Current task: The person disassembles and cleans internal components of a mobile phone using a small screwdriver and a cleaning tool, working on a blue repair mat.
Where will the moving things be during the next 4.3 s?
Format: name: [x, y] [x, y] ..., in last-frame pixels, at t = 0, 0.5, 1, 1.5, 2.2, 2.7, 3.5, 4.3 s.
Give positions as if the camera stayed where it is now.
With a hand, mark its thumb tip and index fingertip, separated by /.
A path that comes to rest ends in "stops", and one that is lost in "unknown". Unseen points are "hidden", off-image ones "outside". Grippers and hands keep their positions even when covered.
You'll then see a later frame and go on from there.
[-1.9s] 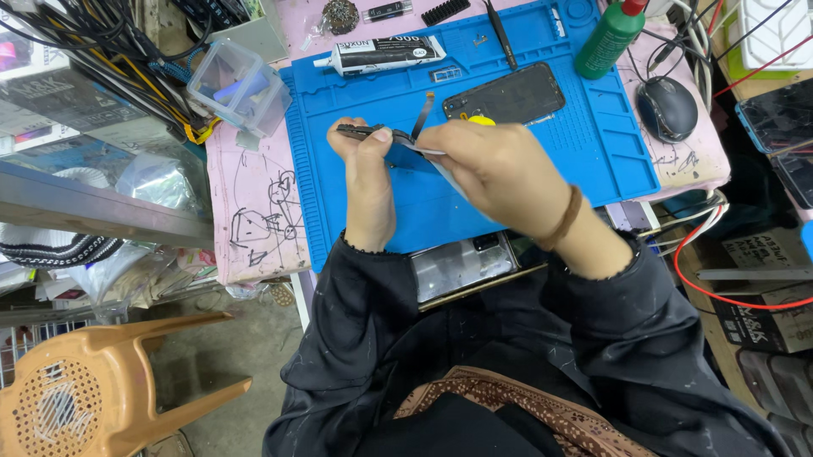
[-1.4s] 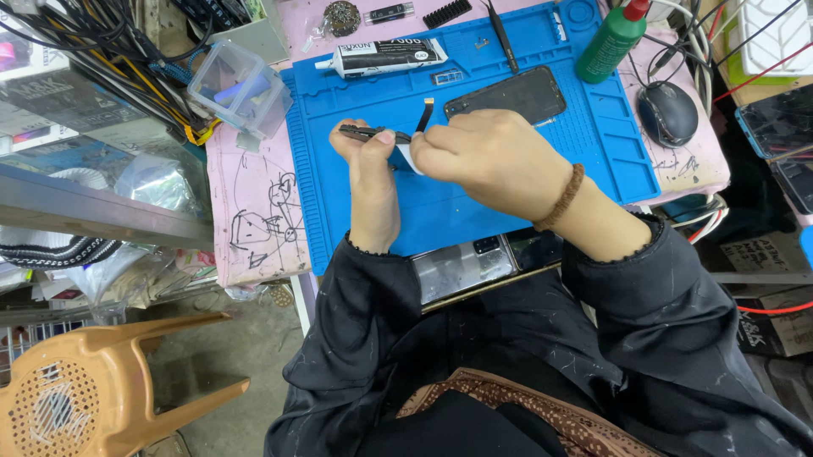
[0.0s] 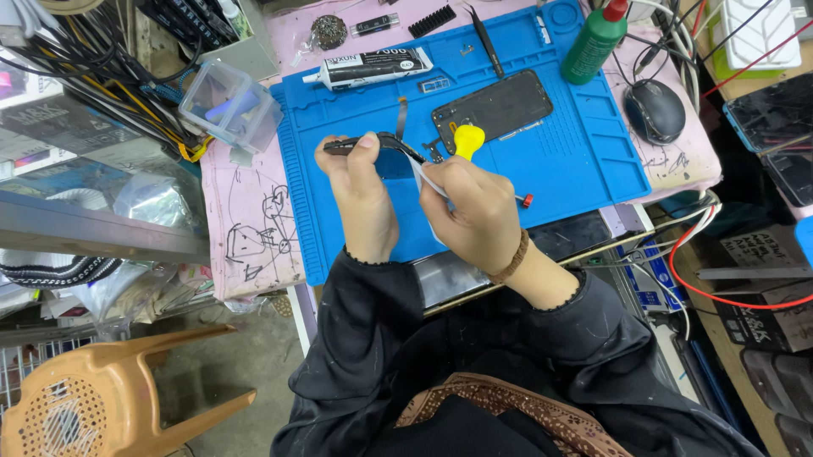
thin white plastic card: [429, 190] [415, 170] [439, 208] [428, 181] [423, 171] [421, 167] [439, 209] [408, 170]
left hand: [364, 141]/[350, 139] [371, 142]/[351, 144] [391, 147]/[359, 143] [395, 141]/[363, 141] [391, 141]/[362, 143] [390, 145]/[362, 146] [348, 148]/[340, 150] [356, 151]/[343, 147]
right hand: [425, 179]/[429, 171] [417, 177]/[419, 164] [422, 152]/[423, 144] [428, 159]/[430, 150] [422, 162]/[424, 147] [419, 161]/[421, 140] [421, 167]/[420, 155] [407, 169]/[404, 151]

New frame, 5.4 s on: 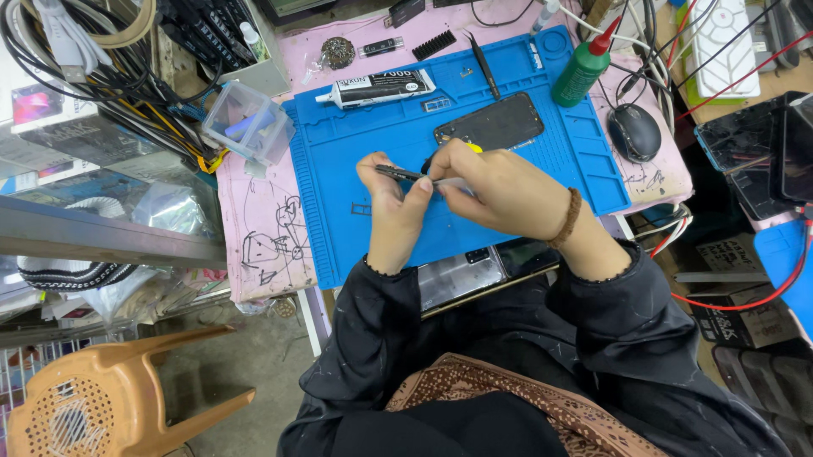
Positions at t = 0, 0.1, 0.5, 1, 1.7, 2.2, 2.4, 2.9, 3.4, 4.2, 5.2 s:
black phone body with screen: [404, 174] [406, 172] [406, 173] [408, 172] [413, 160] [421, 158] [441, 163] [466, 176] [466, 174] [455, 179] [460, 190]
thin white plastic card: [451, 183] [448, 179] [446, 178] [475, 226] [492, 234] [520, 187] [453, 145] [479, 66] [502, 43] [478, 55] [486, 173]
left hand: [426, 180]/[390, 155] [428, 180]/[393, 155] [419, 184]/[392, 158] [415, 187]/[396, 155] [424, 171]/[408, 146] [446, 172]/[405, 141] [452, 174]/[429, 137] [468, 193]/[459, 149] [470, 200]/[479, 178] [471, 210]/[485, 184] [467, 222]/[482, 199]
right hand: [441, 189]/[442, 169] [440, 186]/[436, 168] [434, 182]/[429, 165] [438, 179]/[434, 164] [446, 186]/[446, 161] [459, 153]/[452, 128] [460, 146]/[447, 135] [500, 144]/[479, 152] [507, 150]/[489, 155] [492, 168]/[481, 169] [509, 176]/[494, 176]

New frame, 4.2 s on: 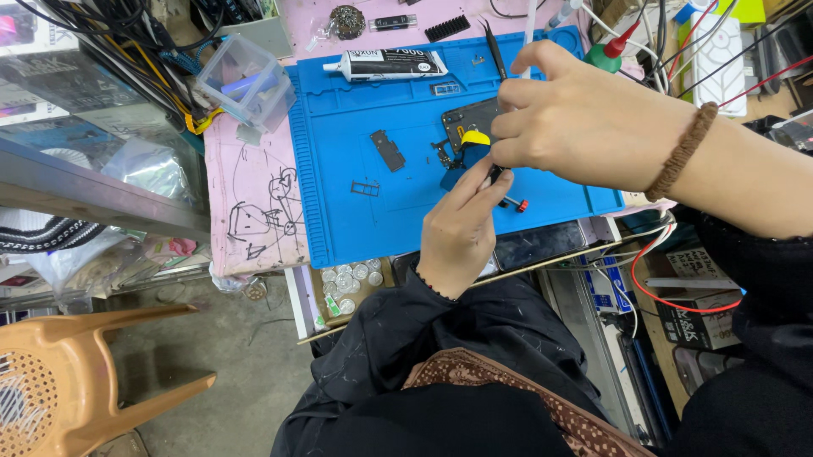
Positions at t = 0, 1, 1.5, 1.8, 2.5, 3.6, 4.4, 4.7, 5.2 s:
black phone body with screen: [478, 165] [483, 176] [484, 179] [487, 183] [485, 183] [484, 181] [476, 178] stops
thin white plastic card: [530, 36] [514, 161] [568, 61] [567, 63] [590, 72] [638, 92] [623, 95] [615, 97] [630, 138]
left hand: [489, 198]/[510, 173] [484, 210]/[505, 188] [496, 221]/[520, 201] [498, 228]/[526, 207] [505, 226]/[528, 207] [513, 228]/[527, 211] [514, 231]/[527, 215] [508, 230]/[523, 209] [497, 215]/[488, 217]
right hand: [525, 156]/[512, 156] [536, 167]/[523, 165] [556, 180]/[537, 181] [562, 186]/[535, 186] [575, 196]/[541, 193] [571, 204]/[557, 204] [549, 211]/[554, 209] [537, 215]/[532, 214] [547, 219]/[540, 210]

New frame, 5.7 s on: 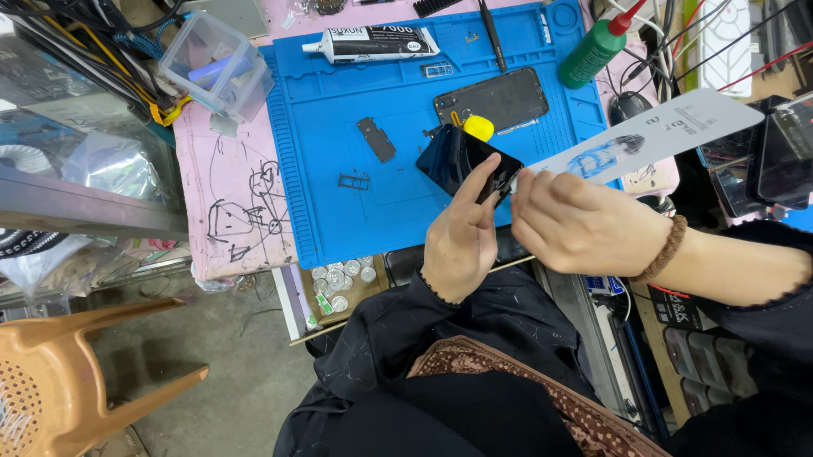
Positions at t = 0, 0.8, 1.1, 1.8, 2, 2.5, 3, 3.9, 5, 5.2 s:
black phone body with screen: [467, 164] [463, 154] [452, 151] [467, 155] [474, 155] [480, 153] [462, 139] [451, 148] [468, 143] [469, 142]
thin white plastic card: [639, 140] [652, 115] [535, 166] [579, 209] [583, 211] [600, 236] hidden hidden hidden hidden
left hand: [497, 203]/[480, 211] [470, 180]/[444, 176] [461, 171]/[434, 124] [489, 163]/[464, 122] [496, 166]/[469, 123] [523, 158]/[481, 118] [507, 148]/[460, 114] [491, 134]/[447, 116] [511, 152]/[460, 143] [508, 149]/[462, 141]
right hand: [540, 210]/[532, 189] [532, 188]/[506, 168] [488, 187]/[459, 141] [507, 144]/[511, 118] [511, 136]/[512, 113] [513, 140]/[523, 126] [493, 140]/[509, 138] [468, 152]/[479, 142] [493, 161]/[518, 156] [495, 162]/[516, 159]

